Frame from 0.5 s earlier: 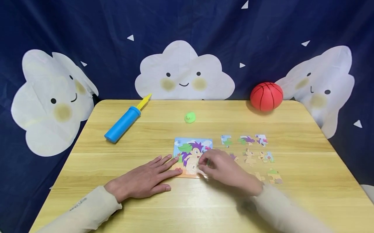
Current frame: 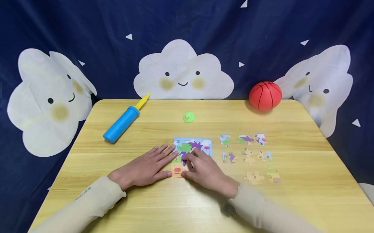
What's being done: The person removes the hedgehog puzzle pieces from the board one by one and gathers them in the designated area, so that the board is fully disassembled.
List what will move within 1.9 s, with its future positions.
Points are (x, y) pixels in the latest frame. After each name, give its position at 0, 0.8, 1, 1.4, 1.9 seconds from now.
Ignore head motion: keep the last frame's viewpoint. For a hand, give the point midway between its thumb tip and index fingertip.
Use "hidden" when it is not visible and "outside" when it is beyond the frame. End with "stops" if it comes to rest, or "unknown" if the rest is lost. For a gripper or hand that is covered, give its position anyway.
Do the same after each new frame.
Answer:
orange puzzle piece with red apple: (179, 170) (179, 170) (184, 168) (223, 174) hidden
right hand: (181, 168) (182, 166) (188, 165) (224, 170) unknown

